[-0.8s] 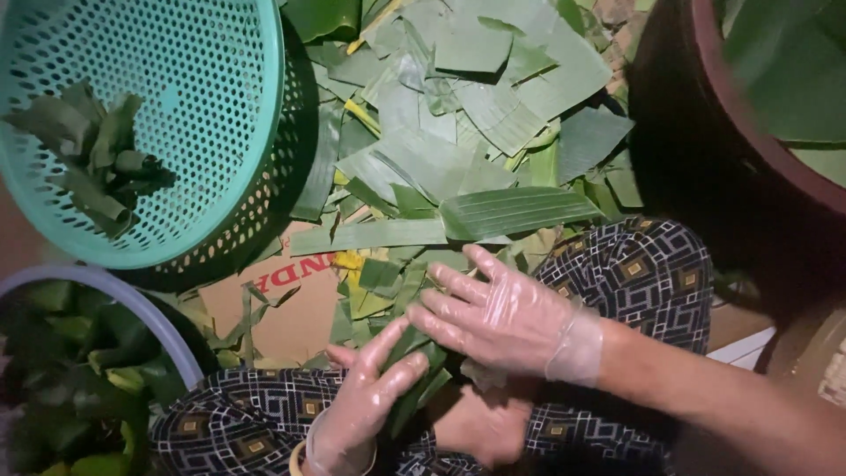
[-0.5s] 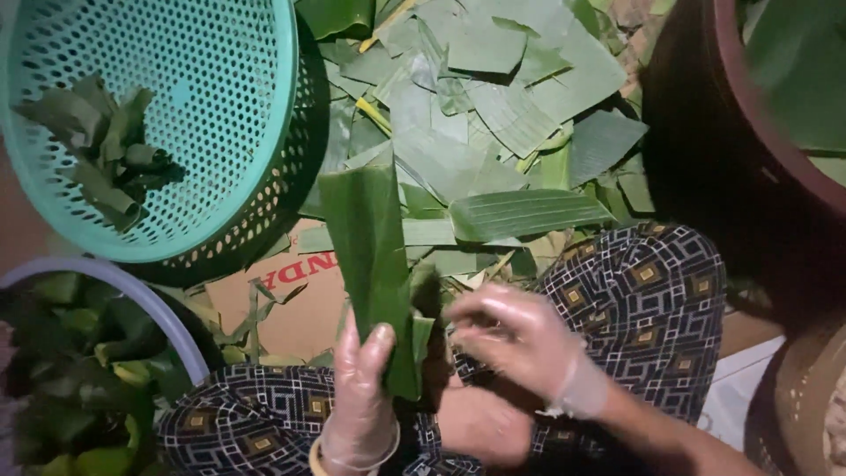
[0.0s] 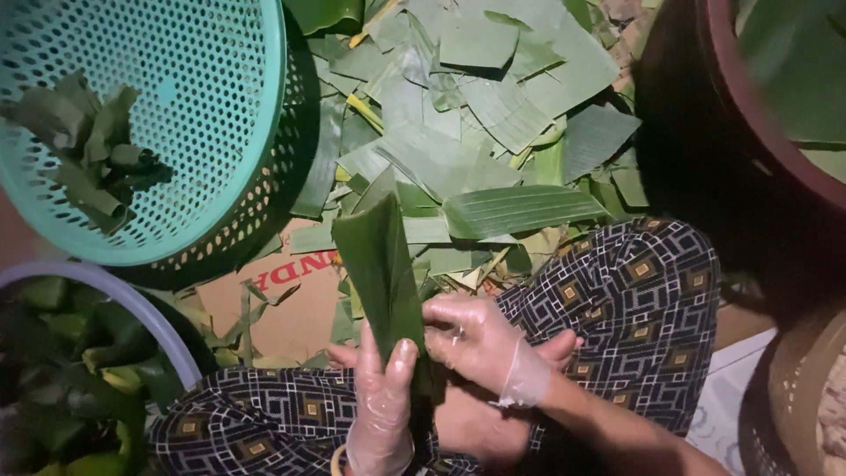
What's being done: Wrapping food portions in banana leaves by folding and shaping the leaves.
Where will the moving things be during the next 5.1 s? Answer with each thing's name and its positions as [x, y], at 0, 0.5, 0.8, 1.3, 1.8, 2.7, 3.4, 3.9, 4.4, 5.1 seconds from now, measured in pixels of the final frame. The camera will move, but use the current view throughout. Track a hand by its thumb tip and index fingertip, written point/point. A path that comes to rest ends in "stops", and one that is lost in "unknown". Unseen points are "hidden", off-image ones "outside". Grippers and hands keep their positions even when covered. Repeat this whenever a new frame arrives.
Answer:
folded banana leaf parcel: [387, 291] [418, 341] [414, 355] [394, 324] [367, 302] [386, 302] [378, 296] [325, 278] [297, 280] [327, 277]
loose banana leaf piece: [596, 140] [596, 140] [596, 140] [596, 140] [596, 140] [596, 140] [581, 136] [584, 167] [565, 238] [432, 315]
left hand: [415, 350]/[399, 297] [427, 372]/[430, 331] [419, 366]/[425, 325] [407, 329]/[388, 275] [345, 275]/[332, 253] [369, 278]/[357, 254] [361, 274]/[347, 251] [287, 259]/[287, 240] [261, 262]/[264, 251] [290, 261]/[298, 245]
right hand: [425, 343]/[408, 328] [443, 336]/[406, 315] [468, 341]/[411, 314] [417, 358]/[411, 294] [724, 244]/[737, 267] [609, 150]/[608, 136] [587, 148]/[611, 104] [627, 234]/[617, 158] [551, 334]/[548, 308] [445, 372]/[452, 286]

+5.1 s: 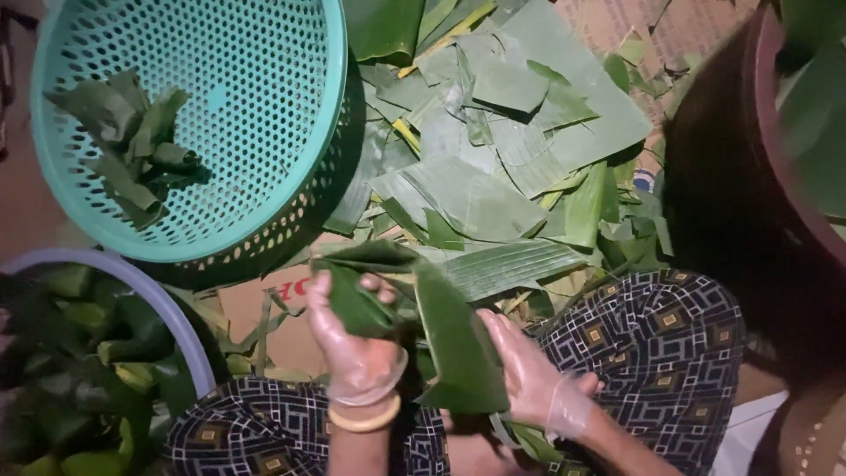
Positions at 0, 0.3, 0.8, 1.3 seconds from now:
folded banana leaf parcel: [360, 294] [398, 303] [406, 323] [424, 320]
loose banana leaf piece: [459, 341] [482, 310] [529, 178] [535, 181]
left hand: [327, 275]/[334, 259] [369, 283]/[362, 264] [385, 282]/[392, 264] [405, 302]/[415, 282]
right hand: [461, 399]/[472, 312] [469, 367]/[468, 336] [567, 256]/[578, 206] [426, 356]/[431, 292]

